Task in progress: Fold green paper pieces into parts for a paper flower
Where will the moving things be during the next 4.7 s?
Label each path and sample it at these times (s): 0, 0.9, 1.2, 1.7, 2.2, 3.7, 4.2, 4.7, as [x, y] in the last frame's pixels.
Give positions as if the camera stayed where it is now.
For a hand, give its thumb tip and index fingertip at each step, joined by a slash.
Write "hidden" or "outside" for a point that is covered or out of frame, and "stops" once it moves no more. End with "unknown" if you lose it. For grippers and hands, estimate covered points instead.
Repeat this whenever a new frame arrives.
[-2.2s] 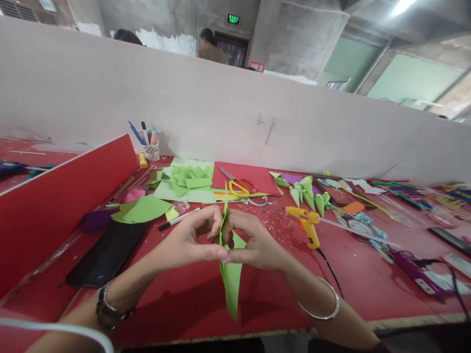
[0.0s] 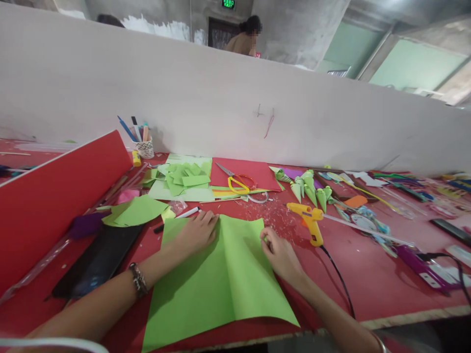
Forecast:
green paper sheet: [221, 273] [221, 271] [222, 272] [221, 268] [223, 268] hidden hidden [193, 261]
left hand: [214, 230]/[218, 218] [218, 229]/[223, 217] [218, 229]/[223, 218] [218, 235]/[226, 224] [222, 243]/[227, 224] unknown
right hand: [265, 241]/[261, 239] [272, 246]/[265, 248] [274, 247]/[268, 248] [272, 244]/[275, 229] [273, 251]/[277, 235] [276, 254]/[276, 232] [283, 258]/[283, 235] [289, 264]/[283, 249]

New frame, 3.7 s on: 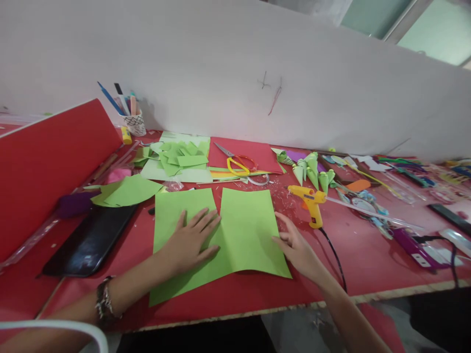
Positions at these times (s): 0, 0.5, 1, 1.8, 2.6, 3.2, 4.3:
green paper sheet: hidden hidden [189, 242] [183, 243] [193, 255] [217, 236] [225, 239]
green paper half sheet: [252, 230] [257, 233] [259, 230] [261, 176] [243, 160] stops
right hand: [274, 235]/[274, 214] [281, 240]/[281, 217] [286, 245]/[281, 230] [287, 189]/[278, 186] [251, 180]/[244, 169] [245, 232]/[236, 210] [242, 212]/[233, 206]

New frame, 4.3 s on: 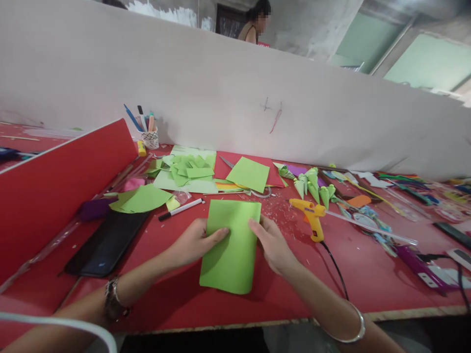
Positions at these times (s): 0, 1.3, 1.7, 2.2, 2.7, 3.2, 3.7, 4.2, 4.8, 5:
green paper sheet: [231, 245] [234, 255] [232, 249] [222, 243] [222, 235] [220, 238] [220, 235] [215, 226] [210, 219] [211, 223]
left hand: [230, 229]/[234, 229] [232, 231]/[236, 239] [231, 232]/[235, 237] [223, 227]/[228, 229] [220, 234]/[226, 233] [218, 237]/[223, 243] [218, 234]/[225, 236] [214, 228]/[219, 227] [209, 223]/[215, 221] [216, 236]/[217, 256]
right hand: [247, 220]/[238, 214] [254, 207]/[252, 225] [255, 207]/[256, 226] [247, 216]/[252, 236] [241, 221]/[243, 242] [237, 227]/[245, 246] [235, 231]/[243, 252] [237, 232]/[240, 253] [238, 232]/[243, 258] [243, 221]/[247, 240]

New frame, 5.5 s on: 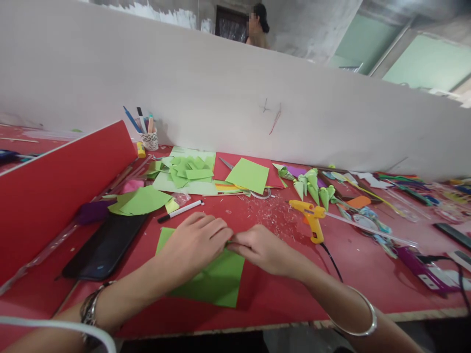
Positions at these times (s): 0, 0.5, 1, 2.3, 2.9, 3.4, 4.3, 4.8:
green paper sheet: [206, 270] [226, 260] [230, 262] [220, 262] [236, 254] [234, 264] [216, 248] [211, 254]
left hand: [226, 236]/[228, 238] [205, 228]/[201, 236] [216, 239]/[202, 250] [216, 230]/[212, 238] [197, 218]/[196, 221] [222, 239]/[208, 248] [202, 231]/[182, 243] [223, 229]/[216, 237]
right hand: [228, 245]/[241, 258] [248, 233]/[261, 248] [252, 232]/[255, 243] [221, 236]/[230, 244] [245, 232]/[246, 241] [234, 238]/[237, 246] [259, 217]/[254, 219] [227, 234]/[234, 244]

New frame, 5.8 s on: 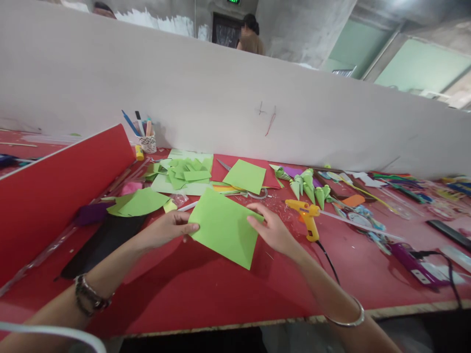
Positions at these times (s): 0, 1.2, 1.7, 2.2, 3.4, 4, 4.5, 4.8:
green paper sheet: [226, 227] [226, 246] [223, 243] [226, 247] [223, 253] [225, 249] [224, 252] [224, 254]
left hand: [201, 228]/[196, 238] [231, 245]/[228, 236] [220, 234]/[220, 230] [191, 224]/[175, 235] [215, 231]/[220, 218] [217, 238]/[223, 222] stops
right hand: [247, 218]/[246, 212] [218, 267]/[215, 221] [222, 247]/[215, 222] [256, 217]/[254, 226] [253, 233]/[247, 227] [257, 234]/[261, 216] [262, 246]/[256, 240] [265, 249]/[260, 247]

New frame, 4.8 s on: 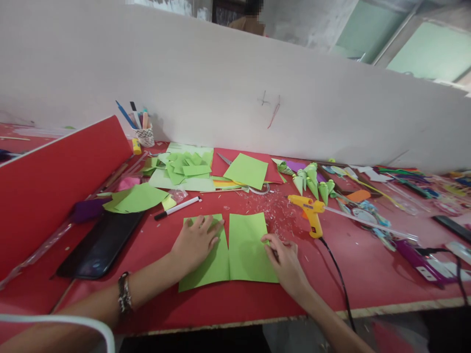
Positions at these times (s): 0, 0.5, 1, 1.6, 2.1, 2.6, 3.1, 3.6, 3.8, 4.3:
green paper sheet: [224, 251] [204, 244] [204, 244] [204, 245] [204, 245] [204, 246] [205, 240] [222, 236] [229, 244] [232, 246]
green paper quarter sheet: hidden [246, 236] [248, 237] [259, 209] [250, 172] stops
left hand: [216, 237]/[224, 222] [214, 249]/[216, 222] [215, 249]/[215, 222] [214, 251]/[216, 224] [215, 255]/[219, 224] [197, 225]/[195, 207] [201, 214]/[198, 213] [204, 205]/[205, 195] [203, 205]/[205, 201] [203, 206]/[208, 206]
right hand: [266, 246]/[261, 244] [264, 241]/[260, 235] [266, 248]/[262, 242] [277, 222]/[268, 216] [259, 184]/[256, 175] [227, 251]/[214, 221] [239, 240]/[213, 225] [239, 237]/[226, 239] [246, 242]/[232, 245] [253, 255]/[237, 250]

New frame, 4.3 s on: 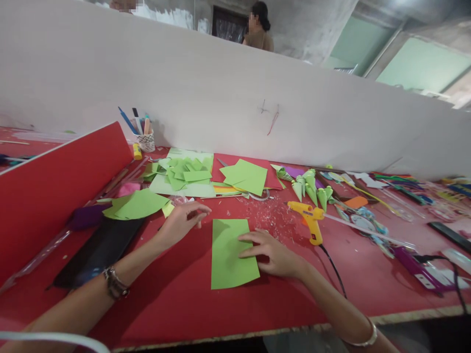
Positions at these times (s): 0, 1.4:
left hand: [205, 213]/[209, 212] [218, 272]/[226, 231]
right hand: [255, 262]/[238, 258] [248, 286]/[235, 253]

